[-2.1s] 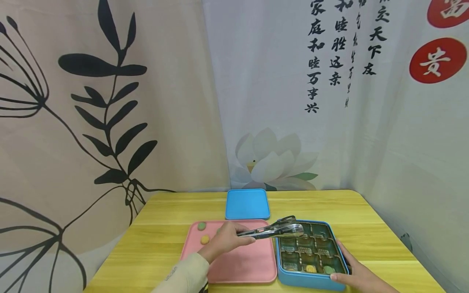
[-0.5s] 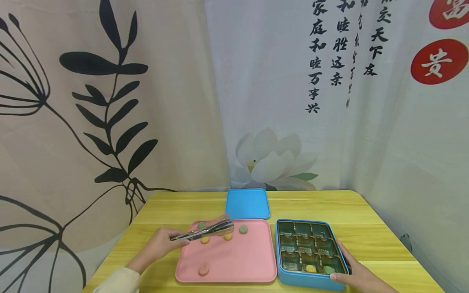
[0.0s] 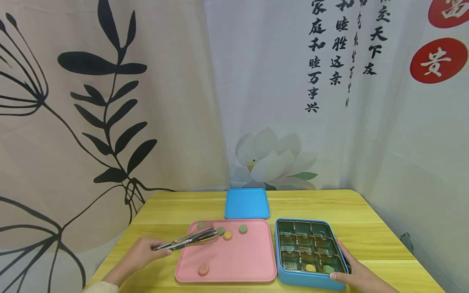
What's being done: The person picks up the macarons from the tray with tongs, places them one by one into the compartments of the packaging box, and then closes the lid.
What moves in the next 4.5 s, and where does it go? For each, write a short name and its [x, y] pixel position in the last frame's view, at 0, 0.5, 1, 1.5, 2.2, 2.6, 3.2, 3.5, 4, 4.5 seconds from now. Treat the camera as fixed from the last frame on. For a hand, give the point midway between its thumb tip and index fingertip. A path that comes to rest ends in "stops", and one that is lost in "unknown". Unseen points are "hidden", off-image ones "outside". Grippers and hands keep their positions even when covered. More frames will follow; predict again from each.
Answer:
metal tongs: [186, 240] [175, 258] [170, 268] [170, 269] [171, 266] [172, 263] [188, 248] [199, 239] [222, 227] [243, 225]
pink macaron: [204, 269] [204, 269] [204, 269] [204, 269] [200, 263] [201, 259] hidden hidden hidden hidden
left hand: [168, 250] [155, 267] [150, 276] [150, 278] [151, 277] [153, 274] [169, 259] [181, 249] [203, 237] [225, 233]

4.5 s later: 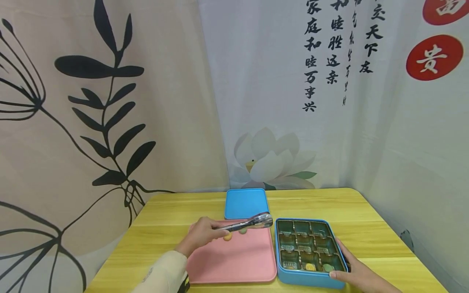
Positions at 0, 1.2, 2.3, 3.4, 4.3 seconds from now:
metal tongs: [243, 225] [261, 230] [224, 213] [181, 227] [179, 237]
left hand: [224, 233] [241, 239] [211, 225] [168, 235] [165, 248]

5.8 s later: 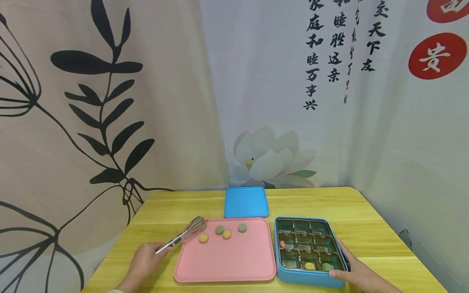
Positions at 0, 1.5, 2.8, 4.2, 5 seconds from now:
metal tongs: [180, 237] [194, 229] [247, 227] [280, 237] [259, 231]
green macaron: [200, 225] hidden hidden hidden [303, 247]
left hand: [166, 248] [181, 241] [232, 239] [261, 249] [243, 243]

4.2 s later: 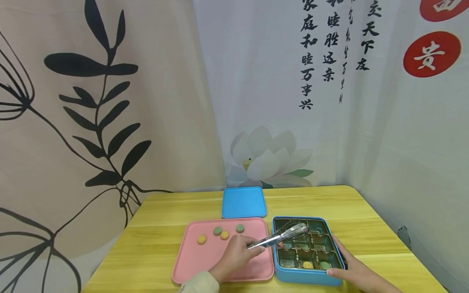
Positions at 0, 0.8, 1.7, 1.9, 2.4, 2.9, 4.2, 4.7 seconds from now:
metal tongs: [277, 237] [256, 231] [202, 221] [192, 224] [180, 235] [178, 245] [180, 246] [190, 241]
left hand: [259, 249] [240, 244] [190, 232] [180, 236] [167, 248] [164, 258] [166, 259] [175, 254]

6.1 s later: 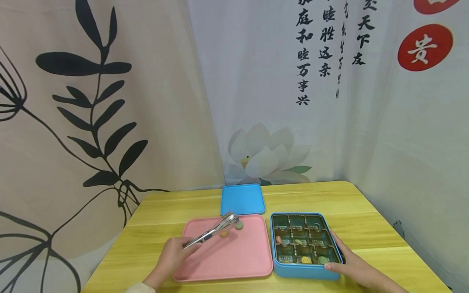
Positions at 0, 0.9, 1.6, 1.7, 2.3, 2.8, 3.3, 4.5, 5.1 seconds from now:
metal tongs: [210, 232] [242, 222] [281, 224] [285, 225] [299, 234] [300, 235] [291, 229] [213, 216] [190, 227]
left hand: [196, 243] [227, 235] [263, 234] [266, 236] [279, 243] [279, 243] [273, 239] [200, 227] [176, 240]

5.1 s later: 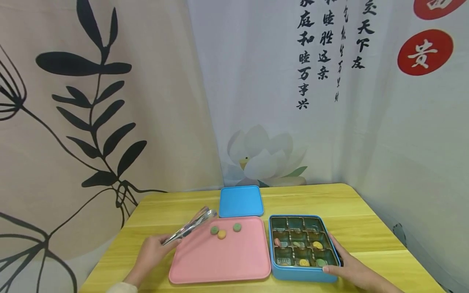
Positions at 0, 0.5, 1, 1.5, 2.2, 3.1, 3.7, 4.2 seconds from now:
metal tongs: [188, 228] [185, 236] [188, 239] [190, 239] [189, 239] [188, 235] [195, 228] [206, 222]
left hand: [175, 241] [171, 248] [173, 252] [175, 251] [174, 250] [174, 248] [181, 240] [191, 235]

